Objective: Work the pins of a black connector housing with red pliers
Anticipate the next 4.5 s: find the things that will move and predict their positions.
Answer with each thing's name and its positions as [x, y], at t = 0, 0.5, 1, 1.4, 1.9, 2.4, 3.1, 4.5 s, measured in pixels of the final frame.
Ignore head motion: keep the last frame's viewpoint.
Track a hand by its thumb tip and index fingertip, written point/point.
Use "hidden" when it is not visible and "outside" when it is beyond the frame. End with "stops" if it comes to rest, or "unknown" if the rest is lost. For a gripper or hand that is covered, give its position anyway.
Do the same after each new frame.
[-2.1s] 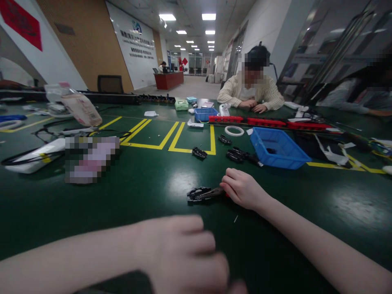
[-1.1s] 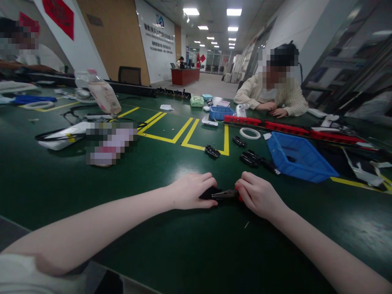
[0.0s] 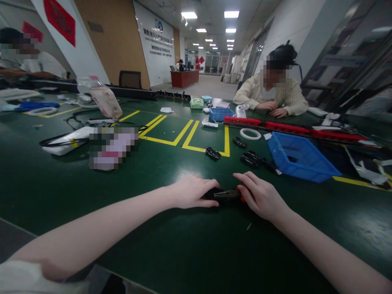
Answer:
red-handled needle-nose pliers: [238, 194] [240, 193] [241, 194] [242, 194] [241, 194] [242, 194] [247, 187] [253, 185]
right hand: [240, 186]/[233, 177] [242, 193]/[237, 180] [249, 189]/[244, 184] [252, 187]/[245, 186] [252, 188]/[244, 187] [252, 187]/[246, 187] [258, 182]/[252, 181] [260, 201]/[261, 180]

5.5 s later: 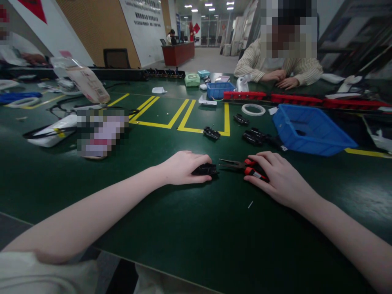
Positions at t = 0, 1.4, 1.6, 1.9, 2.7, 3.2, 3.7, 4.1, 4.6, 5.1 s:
red-handled needle-nose pliers: [246, 167] [234, 150] [217, 151] [247, 154] [238, 169] [236, 172] [235, 175] [232, 171] stops
black connector housing: [205, 171] [205, 174] [205, 174] [205, 174] [206, 174] [207, 182] [206, 181] [202, 171] stops
left hand: [211, 179]/[210, 167] [345, 261]/[362, 256] outside [298, 252]/[314, 245] [211, 185]/[208, 171] [217, 194]/[211, 178] [215, 192]/[210, 177] [211, 177]/[210, 165] [213, 180]/[210, 165] [212, 180]/[210, 166]
right hand: [247, 179]/[249, 158] [233, 159]/[242, 144] [217, 160]/[227, 142] [253, 156]/[247, 144] [235, 174]/[238, 162] [240, 169]/[234, 162] [237, 170]/[233, 168] [233, 165]/[235, 168] [229, 176]/[235, 169] [228, 176]/[232, 167]

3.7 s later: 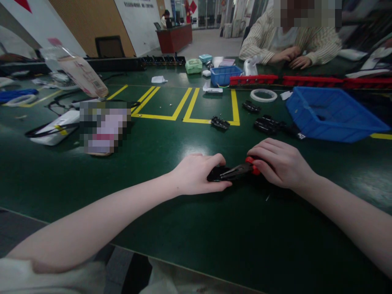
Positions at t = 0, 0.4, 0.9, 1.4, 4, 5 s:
black connector housing: [219, 174] [214, 164] [214, 163] [214, 163] hidden [212, 161]
left hand: [230, 185]/[222, 169] [224, 169]/[221, 157] [227, 173]/[222, 157] [225, 173]/[221, 158] unknown
right hand: [253, 161]/[246, 160] [248, 156]/[248, 159] [242, 168]/[249, 160] stops

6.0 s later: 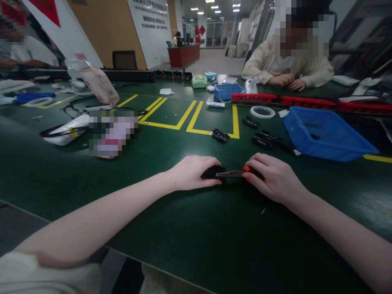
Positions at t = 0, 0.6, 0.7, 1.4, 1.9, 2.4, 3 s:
right hand: [243, 174]/[247, 172] [245, 172]/[246, 168] [244, 171]/[246, 169] [245, 171]/[245, 172] [249, 169]/[244, 165] [246, 173]/[240, 163] [244, 172]/[244, 173]

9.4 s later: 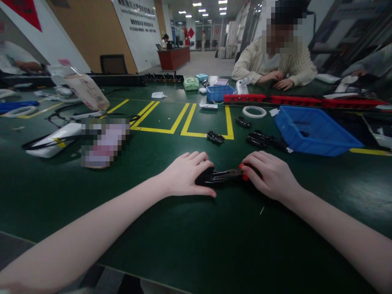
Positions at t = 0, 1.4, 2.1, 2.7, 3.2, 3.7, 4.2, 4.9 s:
left hand: [217, 194]/[213, 168] [216, 188]/[207, 176] [218, 189]/[211, 170] unknown

